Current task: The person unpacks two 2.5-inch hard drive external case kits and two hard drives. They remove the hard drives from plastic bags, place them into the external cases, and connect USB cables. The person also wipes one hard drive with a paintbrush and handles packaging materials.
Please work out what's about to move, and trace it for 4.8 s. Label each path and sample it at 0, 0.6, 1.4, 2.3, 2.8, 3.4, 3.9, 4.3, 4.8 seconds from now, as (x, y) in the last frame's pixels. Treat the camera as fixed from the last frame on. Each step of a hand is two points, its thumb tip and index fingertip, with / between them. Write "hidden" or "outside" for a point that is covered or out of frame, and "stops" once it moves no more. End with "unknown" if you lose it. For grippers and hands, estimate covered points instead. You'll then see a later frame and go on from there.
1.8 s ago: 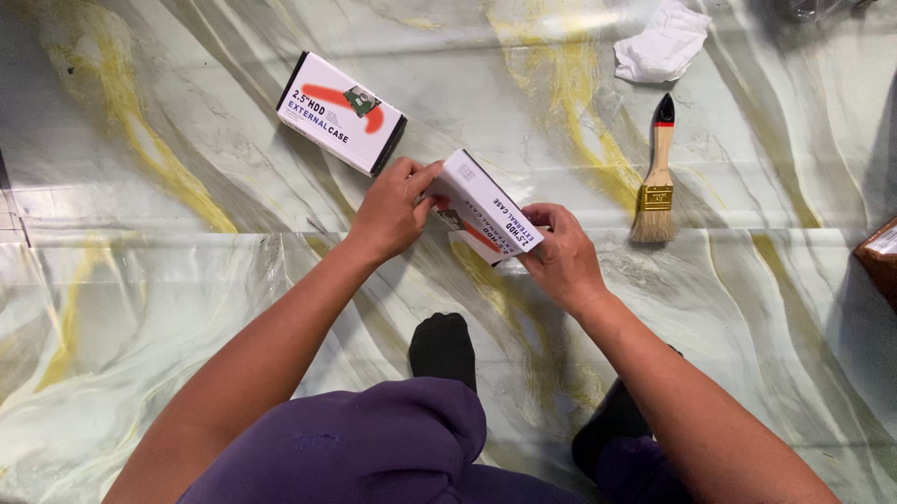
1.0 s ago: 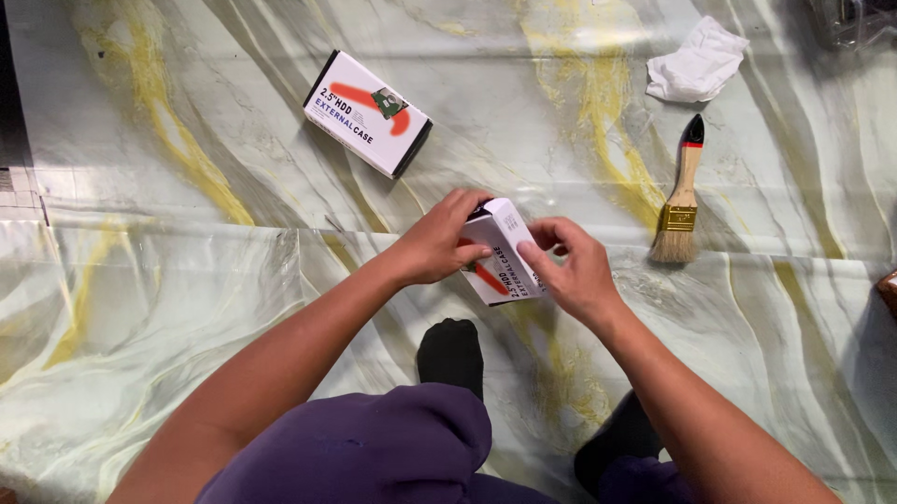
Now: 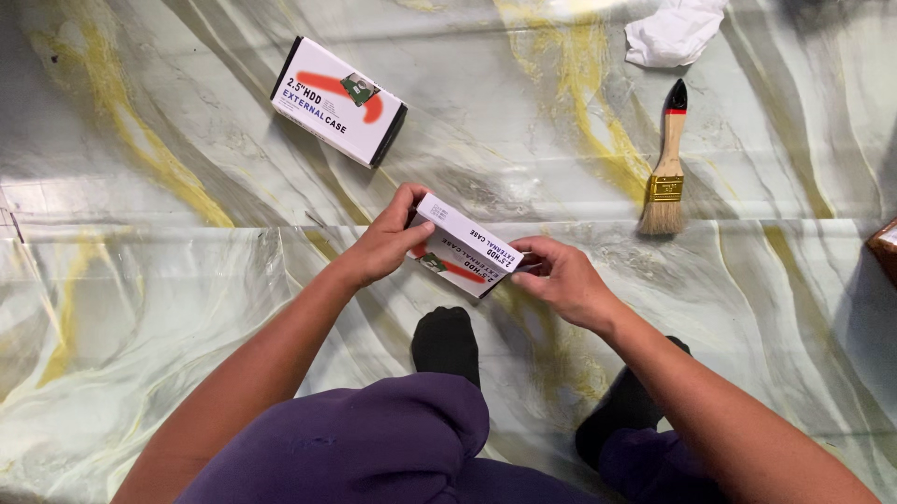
white 2.5-inch HDD case box: (462, 248) (441, 257) (407, 146) (322, 82) (338, 90) (334, 91) (294, 50) (290, 70) (290, 70)
white 2.5-inch HDD case box: (339, 102) (339, 102) (339, 102) (339, 102) (371, 80) (351, 89) (315, 67) outside outside
crumpled white tissue: (674, 32) (674, 32) (674, 32) (674, 32) (598, 43) (462, 55) outside (520, 153) (526, 16)
left hand: (434, 223)/(435, 201) (407, 203)/(421, 210) (311, 69)/(329, 67) (329, 71)/(274, 21) (346, 85)/outside (376, 70)/outside (328, 47)/outside (381, 61)/outside (519, 128)/(536, 53)
right hand: (515, 277)/(508, 252) (488, 289)/(494, 279) (438, 174)/(452, 135) (649, 89)/(687, 70) (579, 110)/(604, 54) (490, 54)/(477, 53) outside (535, 165)/(525, 144) (617, 91)/(638, 54)

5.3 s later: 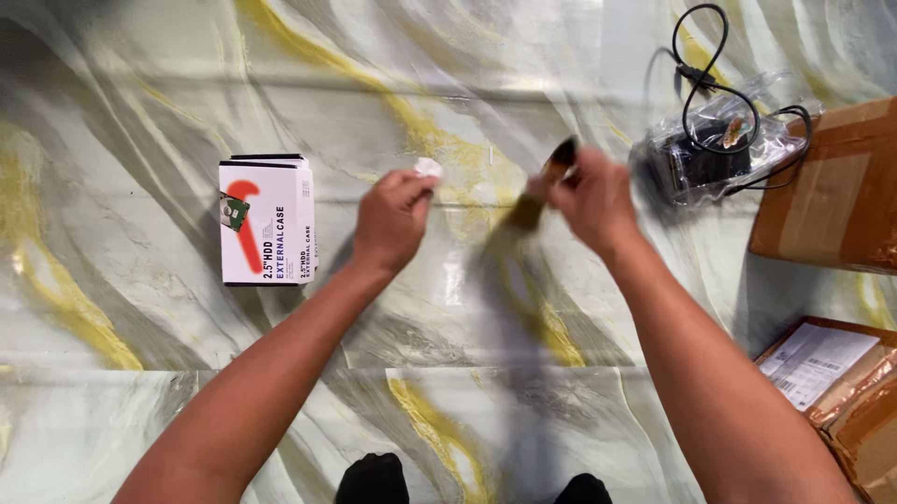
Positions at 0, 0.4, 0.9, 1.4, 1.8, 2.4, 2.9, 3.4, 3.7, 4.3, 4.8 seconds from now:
crumpled white tissue: (426, 169) (355, 141) (352, 147) (391, 122) (413, 122) stops
wooden paintbrush: (544, 186) (461, 252) (566, 132) (498, 209) (503, 230) stops
open brown cardboard box: (833, 188) (833, 188) (833, 188) (833, 188) (833, 188) (833, 188) outside outside outside stops
clear plastic bag: (715, 153) (715, 153) (715, 153) (715, 153) (715, 153) (715, 153) (742, 176) (739, 280) (695, 378) (621, 408) (587, 376)
loose black USB cable: (705, 81) (705, 81) (705, 81) (705, 81) (705, 81) (705, 81) (705, 81) (705, 81) (705, 81) (709, 141) (745, 297)
black external hard drive: (711, 160) (711, 160) (711, 160) (711, 160) (711, 160) (711, 160) (782, 193) (775, 310) (715, 405) (620, 428) (582, 389)
left hand: (432, 193)/(438, 186) (354, 142)/(329, 124) (349, 148)/(339, 138) (394, 154)/(401, 139) (470, 203)/(482, 151) (694, 198)/(647, 139) (722, 191)/(687, 152) (696, 311)/(680, 255) (609, 385)/(610, 335) (557, 417)/(559, 365) (527, 382)/(518, 310)
right hand: (540, 182)/(555, 180) (458, 254)/(457, 241) (562, 135)/(568, 135) (511, 200)/(535, 201) (596, 299)/(612, 279) outside outside outside (757, 377)/(746, 350) (688, 222)/(691, 197) (684, 348)/(685, 332)

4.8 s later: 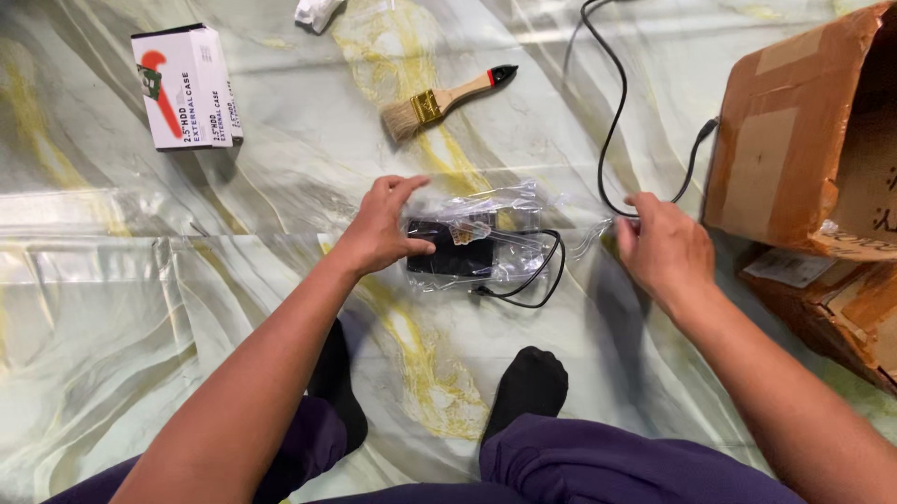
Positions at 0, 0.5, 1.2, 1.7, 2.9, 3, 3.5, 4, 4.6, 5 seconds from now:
clear plastic bag: (474, 241) (476, 250) (533, 230) (541, 226) (508, 226) stops
loose black USB cable: (631, 140) (664, 138) stops
black external hard drive: (451, 248) (461, 257) (523, 236) (526, 231) (646, 231) (609, 250) (603, 234) (626, 232) (664, 317) (629, 315)
left hand: (432, 251)/(426, 182) (423, 238)/(413, 246) (465, 224)/(471, 215) (470, 223)/(463, 200) (489, 173)/(508, 184) (554, 213)/(576, 237) (589, 280)/(564, 221) (569, 243)/(576, 207) (420, 180)/(413, 174) (442, 208)/(436, 201)
right hand: (619, 224)/(627, 208) (541, 260)/(527, 256) (566, 239)/(579, 234) (566, 237)/(576, 245) (693, 210)/(681, 196) (660, 221)/(642, 209) (630, 229)/(615, 169) (657, 203)/(631, 176) (670, 297)/(667, 269) (639, 299)/(636, 274)

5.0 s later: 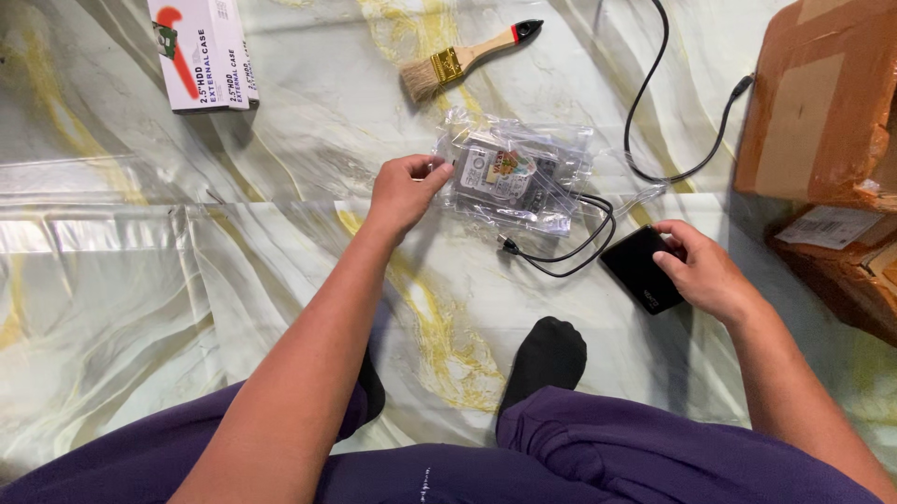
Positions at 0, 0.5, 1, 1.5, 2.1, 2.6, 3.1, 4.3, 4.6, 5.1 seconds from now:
clear plastic bag: (513, 174) (503, 177) (500, 172) (494, 174) (479, 143) (456, 118) stops
black external hard drive: (646, 269) (630, 276) stops
clear-cased hard drive with yellow pad and cable: (507, 176) (507, 176) (497, 178) (503, 182) (608, 191) (609, 168) (629, 145) (649, 140) (635, 151) (533, 243)
clear-cased hard drive with black pad and cable: hidden hidden hidden hidden hidden (581, 192) (548, 180) (544, 171) (535, 172) (510, 262)
left hand: (449, 171)/(442, 165) (439, 173)/(442, 166) (425, 174)/(437, 168) (427, 177)/(436, 173) (407, 149)/(413, 143) (517, 161)/(520, 135) (528, 186)/(525, 141) (515, 175)/(516, 140) (505, 172)/(509, 141) (509, 232)/(510, 206)
right hand: (656, 256)/(652, 231) (654, 237)/(655, 215) (553, 186)/(573, 174) (538, 201)/(543, 170) (657, 204)/(651, 174) (657, 199)/(635, 170) (672, 178)/(655, 159) (697, 176)/(676, 152) (679, 185)/(661, 161) (574, 261)/(564, 242)

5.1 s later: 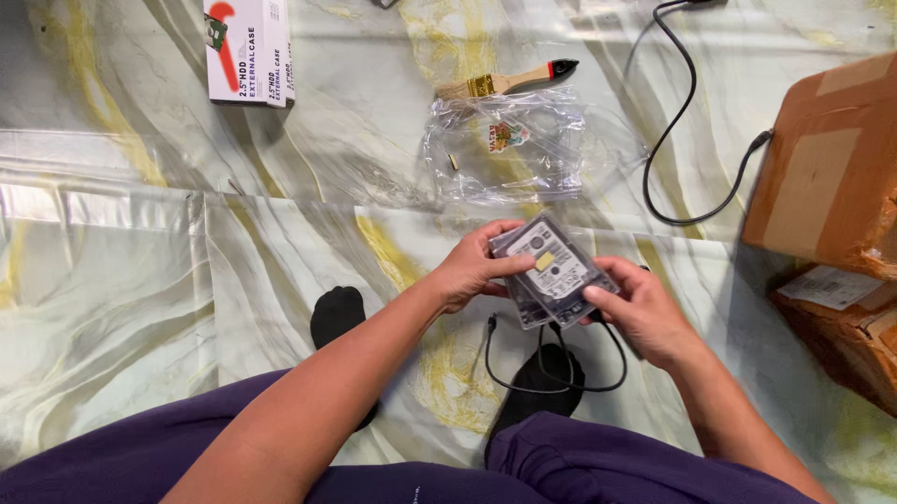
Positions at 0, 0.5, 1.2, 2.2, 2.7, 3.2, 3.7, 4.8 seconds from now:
white 2.5-inch HDD case box: (247, 48) (247, 48) (247, 48) (247, 48) (253, 64) (365, 170) (361, 186) (329, 164)
clear plastic bag: (505, 150) (505, 150) (483, 137) (461, 146) (431, 128) stops
clear-cased hard drive with yellow pad and cable: (556, 269) (480, 267) (487, 259) (437, 251) stops
clear-cased hard drive with black pad and cable: (526, 284) (471, 290) (474, 283) (427, 272) stops
left hand: (527, 254)/(528, 229) (467, 262)/(461, 245) (474, 253)/(456, 223) (381, 158)/(364, 120) (295, 110)/(225, 31) (383, 220)/(345, 147) (383, 242)/(343, 160) (301, 185)/(323, 199)
right hand: (587, 290)/(577, 270) (585, 205)/(599, 192) (559, 190)/(555, 183) (556, 159)/(585, 139) (591, 113)/(611, 94) (379, 189)/(384, 182) (398, 190)/(400, 191) (354, 174)/(357, 142)

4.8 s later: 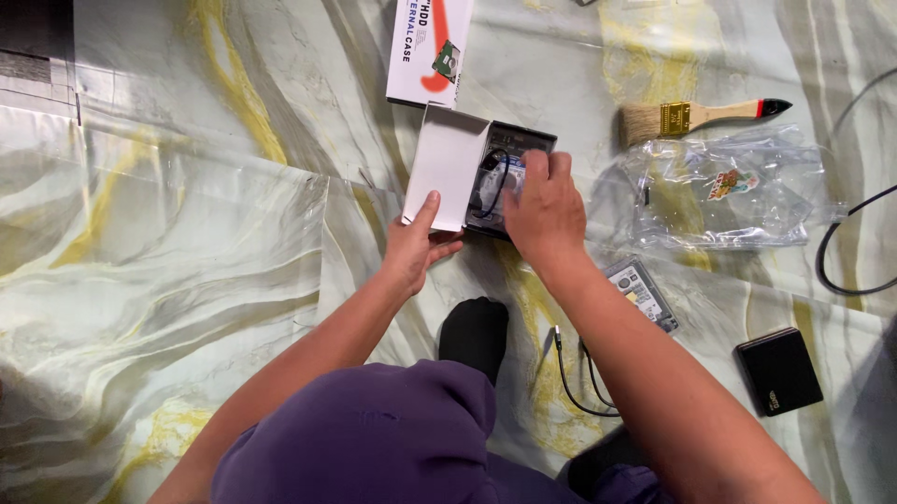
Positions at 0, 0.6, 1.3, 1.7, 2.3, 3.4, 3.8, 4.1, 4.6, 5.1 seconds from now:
white 2.5-inch HDD case box: (484, 178) (482, 177) (478, 180) (480, 178) (480, 180) (479, 176) (478, 173) (484, 165) (505, 180) (550, 127)
left hand: (434, 192)/(439, 206) (437, 202)/(449, 216) (442, 204)/(445, 221) (444, 206)/(453, 218) (440, 208)/(449, 215) (520, 200)/(535, 183) (448, 169)/(440, 150) (437, 171)/(425, 150) (509, 174)/(456, 128) (480, 201)/(506, 115)
right hand: (510, 194)/(526, 160) (480, 247)/(491, 227) (477, 251)/(490, 232) (472, 249)/(489, 233) (478, 235)/(481, 228) (873, 195)/(879, 184) (500, 215)/(502, 208) (502, 207)/(500, 205) (517, 195)/(551, 183) (532, 147)/(548, 122)

